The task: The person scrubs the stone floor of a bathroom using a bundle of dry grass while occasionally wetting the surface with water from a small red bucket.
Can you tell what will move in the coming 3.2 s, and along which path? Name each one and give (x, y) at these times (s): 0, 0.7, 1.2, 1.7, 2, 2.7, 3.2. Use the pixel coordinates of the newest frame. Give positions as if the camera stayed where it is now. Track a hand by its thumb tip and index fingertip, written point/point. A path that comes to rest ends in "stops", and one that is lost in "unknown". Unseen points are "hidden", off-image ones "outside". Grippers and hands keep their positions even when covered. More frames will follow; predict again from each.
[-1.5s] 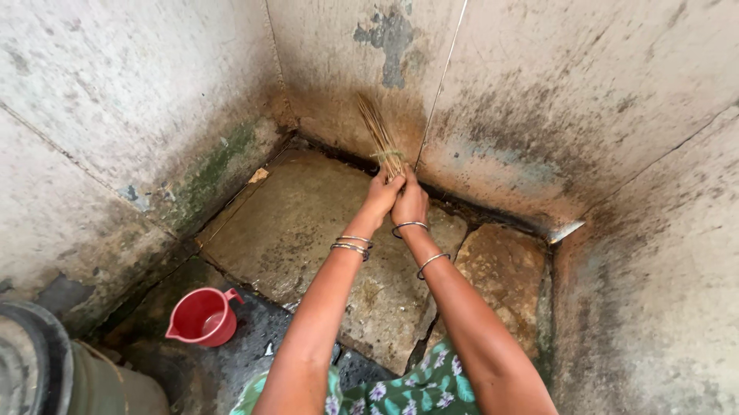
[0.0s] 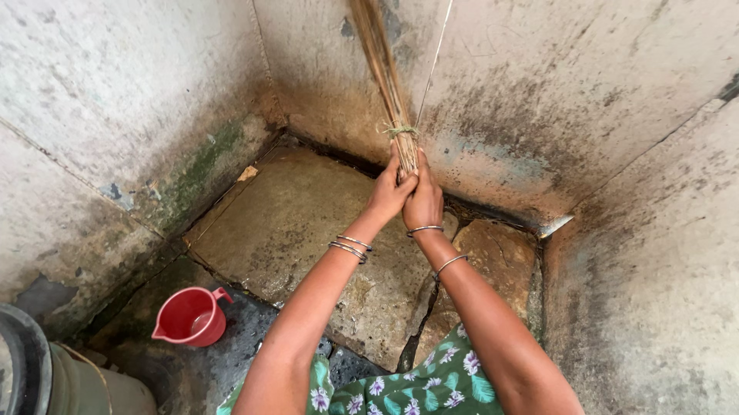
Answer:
dry grass broom: (388, 86) (388, 88) (384, 91) (382, 134) (396, 95) (378, 102) (396, 84)
left hand: (413, 178)/(392, 146) (406, 173)/(385, 140) (407, 179)/(389, 148) (406, 182)/(402, 166) (415, 185)/(404, 160) (413, 185)/(396, 158) (424, 179)/(398, 143)
right hand: (410, 176)/(422, 149) (403, 174)/(416, 146) (402, 177)/(417, 151) (402, 187)/(413, 166) (409, 184)/(424, 159) (407, 186)/(419, 166) (419, 182)/(431, 154)

